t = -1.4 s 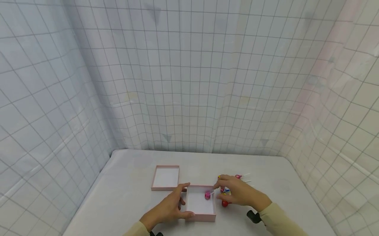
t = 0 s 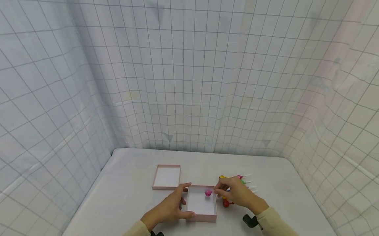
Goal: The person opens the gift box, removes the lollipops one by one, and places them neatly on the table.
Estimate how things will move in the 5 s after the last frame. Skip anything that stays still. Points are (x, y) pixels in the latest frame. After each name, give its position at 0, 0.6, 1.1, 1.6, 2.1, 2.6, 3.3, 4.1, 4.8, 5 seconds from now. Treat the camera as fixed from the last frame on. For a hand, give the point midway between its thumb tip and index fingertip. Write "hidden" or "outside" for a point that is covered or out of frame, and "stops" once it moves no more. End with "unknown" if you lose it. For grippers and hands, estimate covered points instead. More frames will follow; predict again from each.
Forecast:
pink lollipop: (208, 193) (212, 191) (217, 189) (225, 189) (232, 191) (238, 193) (243, 197) (245, 199) stops
right hand: (209, 192) (214, 191) (220, 190) (228, 189) (234, 191) (240, 194) (245, 197) (247, 200) (250, 200) (251, 199)

